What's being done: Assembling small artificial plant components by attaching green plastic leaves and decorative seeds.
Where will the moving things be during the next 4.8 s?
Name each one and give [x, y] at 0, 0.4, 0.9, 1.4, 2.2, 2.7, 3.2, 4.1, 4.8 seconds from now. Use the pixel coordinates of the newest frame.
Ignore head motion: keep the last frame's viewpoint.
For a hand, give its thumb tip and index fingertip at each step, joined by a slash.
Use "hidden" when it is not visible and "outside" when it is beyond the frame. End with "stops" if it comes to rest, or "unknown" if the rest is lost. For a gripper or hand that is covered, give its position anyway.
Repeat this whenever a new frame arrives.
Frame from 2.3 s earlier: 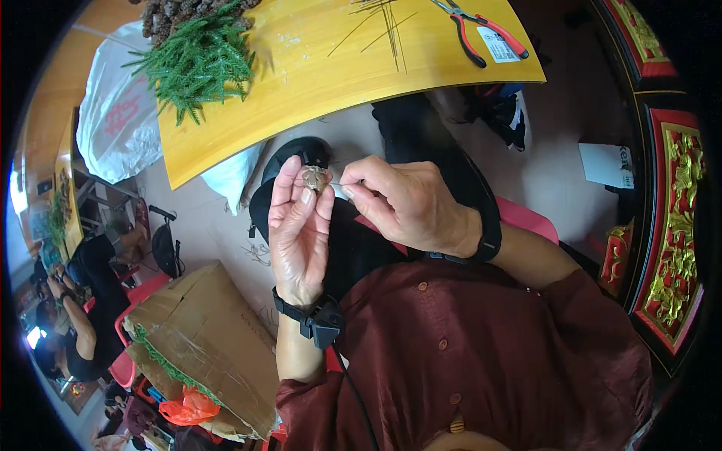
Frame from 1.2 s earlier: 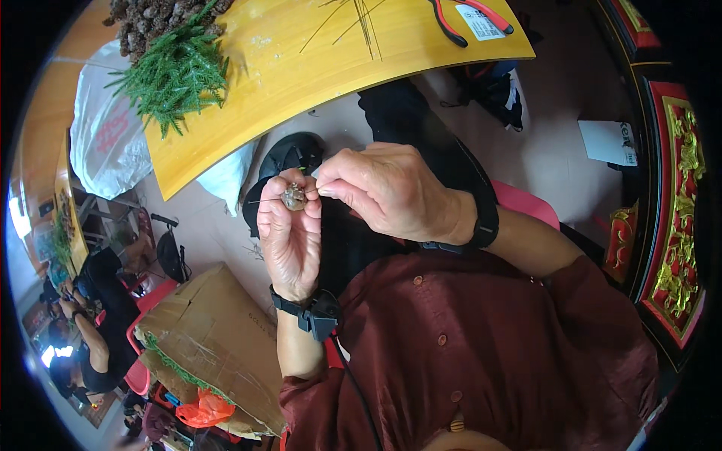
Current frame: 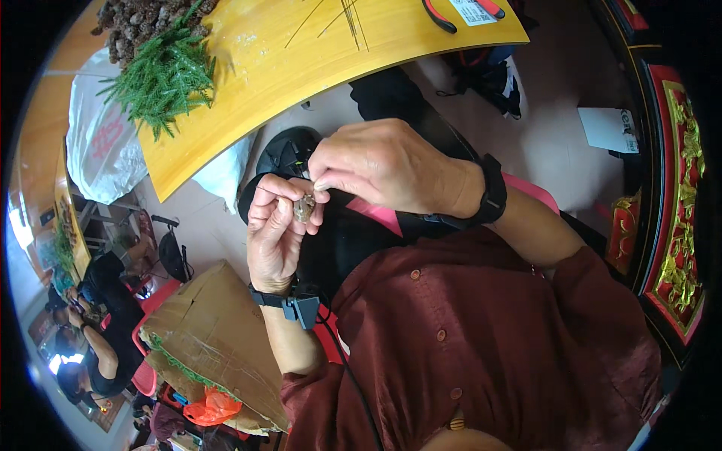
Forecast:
small brown pine cone with wire: [303, 209] [300, 206] [322, 207] [318, 199] [309, 208] [308, 219] [313, 192] [306, 184] [290, 201]
left hand: [279, 201]/[293, 196] [279, 201]/[288, 193] [313, 195]/[301, 185] [310, 189]/[334, 195] [301, 201]/[317, 211] [298, 201]/[322, 216] [319, 187]/[322, 187] [316, 186]/[323, 182] [304, 199]/[321, 196]
right hand: [325, 177]/[325, 172] [336, 150]/[328, 140] [322, 188]/[319, 184] [322, 173]/[323, 178] [322, 189]/[314, 181] [322, 196]/[319, 189] [333, 164]/[322, 159] [317, 175]/[315, 165] [302, 181]/[296, 190]

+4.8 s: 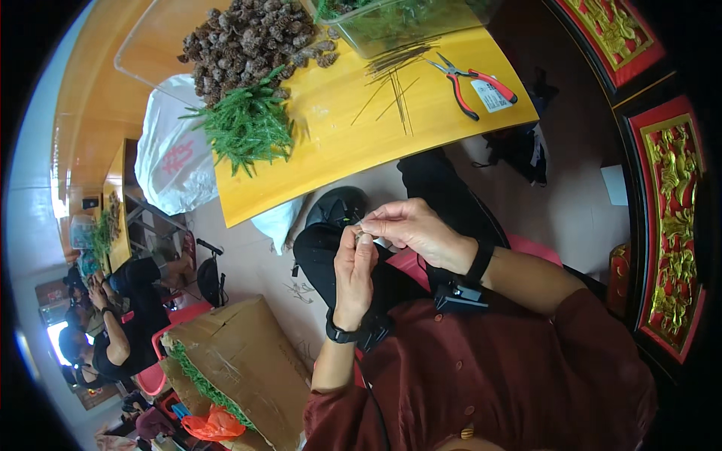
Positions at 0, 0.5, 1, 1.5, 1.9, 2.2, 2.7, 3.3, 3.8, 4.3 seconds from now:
small brown pine cone with wire: [359, 235] [381, 221] [401, 199] [364, 202] [367, 202] [373, 204] [375, 195] [378, 197] [380, 199] [381, 182]
green plastic leaf ring: hidden hidden hidden [216, 86] [171, 131] [273, 159] [349, 173] [358, 187] [357, 198] [355, 195]
left hand: [367, 234]/[376, 235] [279, 107]/[263, 106] [236, 64]/[229, 66] [217, 89]/[206, 84] [163, 136]/[160, 125] [244, 182]/[244, 163] [324, 192]/[325, 176] [335, 188]/[333, 178] [344, 200]/[346, 195] [326, 199]/[330, 193]
right hand: [367, 224]/[362, 229] [388, 197]/[381, 204] [404, 174]/[396, 185] [365, 177]/[361, 188] [365, 176]/[361, 186] [374, 185]/[370, 190] [378, 180]/[374, 179] [380, 202]/[377, 198] [380, 189]/[379, 186] [382, 169]/[379, 169]

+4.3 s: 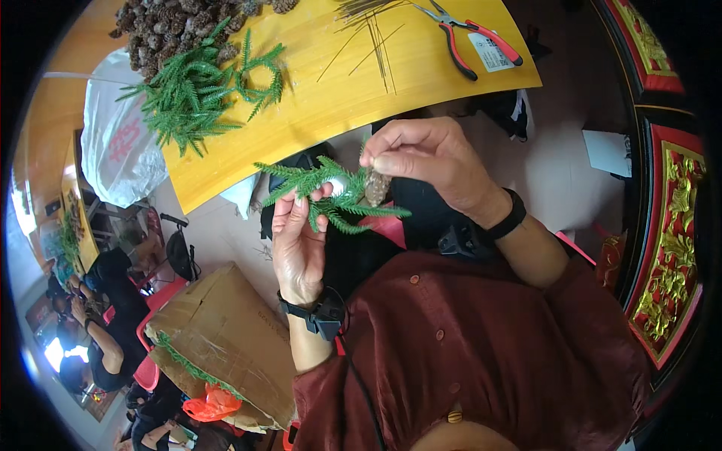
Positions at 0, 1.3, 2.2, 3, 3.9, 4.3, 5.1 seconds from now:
small brown pine cone with wire: [377, 187] hidden hidden hidden [323, 259] [322, 244] hidden
green plastic leaf ring: [334, 189] [354, 202] [363, 202] [326, 214] [310, 241] [315, 233] [332, 261]
left hand: [296, 200]/[300, 189] [332, 196]/[335, 195] [340, 201]/[350, 196] [304, 217]/[310, 207] [315, 256]/[308, 246] [317, 249]/[309, 238] [311, 252]/[313, 237]
right hand: [379, 167]/[372, 165] [370, 189]/[376, 182] [379, 200]/[384, 197] [351, 227]/[341, 220] [323, 267]/[312, 252] [328, 251]/[320, 240] [327, 252]/[319, 252]

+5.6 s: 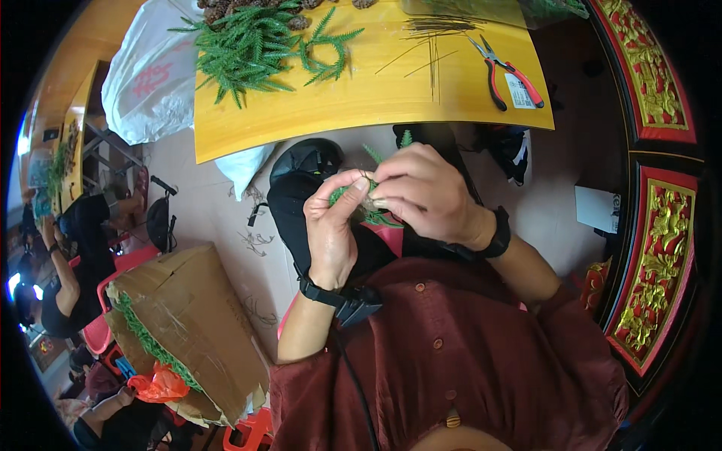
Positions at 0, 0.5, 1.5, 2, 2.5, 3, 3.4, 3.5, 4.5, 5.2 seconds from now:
small brown pine cone with wire: hidden [366, 218] [376, 224] [374, 212] [372, 201] [374, 216] [364, 216] [364, 214] [353, 242] [365, 216]
green plastic leaf ring: [375, 203] [381, 223] [397, 224] [393, 214] [382, 189] [391, 201] [384, 207] [383, 205] [377, 246] [385, 205]
red and black pliers: [504, 73] [504, 73] [504, 73] [504, 73] [504, 69] [504, 74] [409, 188] [402, 189] [385, 186] [392, 170]
left hand: [362, 183]/[363, 172] [359, 196]/[364, 189] [380, 200]/[389, 194] [385, 198]/[385, 194] [365, 180]/[367, 178] [361, 189]/[367, 184] [355, 189]/[362, 185] [355, 190]/[362, 183] [353, 202]/[357, 212] [367, 185]/[370, 181]
right hand: [390, 189]/[384, 184] [379, 189]/[374, 182] [401, 186]/[392, 179] [402, 196]/[407, 190] [511, 82]/[527, 66] [507, 92]/[520, 75] [435, 206]/[427, 168] [427, 211]/[419, 174] [407, 190]/[388, 162] [415, 184]/[404, 158]

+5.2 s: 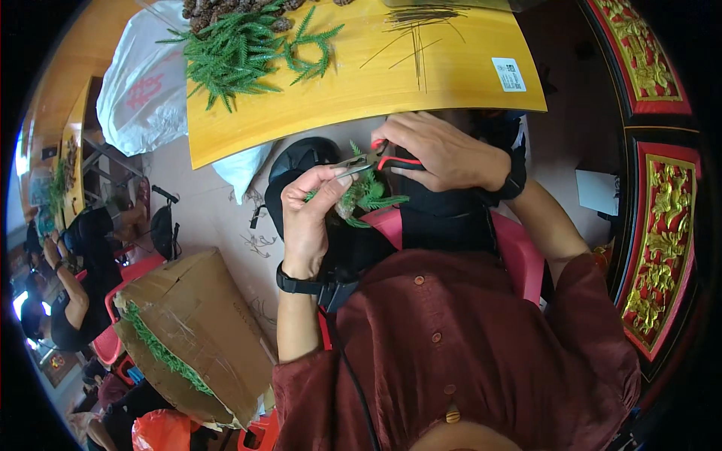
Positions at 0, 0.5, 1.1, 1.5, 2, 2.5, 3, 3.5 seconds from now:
green plastic leaf ring: [364, 194] [367, 206] [350, 178] [346, 172] [344, 179] [342, 171] [346, 173] [346, 184]
red and black pliers: [378, 160] [379, 163] [383, 146] [381, 161] [382, 148] [385, 159] [390, 157] [374, 150]
left hand: [345, 175]/[348, 171] [344, 187]/[352, 181] [336, 164]/[339, 161] [337, 163]/[336, 160] [331, 164]/[334, 165] [327, 158]/[327, 153] [327, 159]/[328, 154] [332, 165]/[333, 158]
right hand: [396, 171]/[382, 145] [389, 167]/[383, 150] [394, 167]/[396, 151] [395, 178]/[400, 164] [401, 163]/[410, 149] [401, 178]/[411, 162] [403, 173]/[408, 155] [397, 155]/[396, 140]

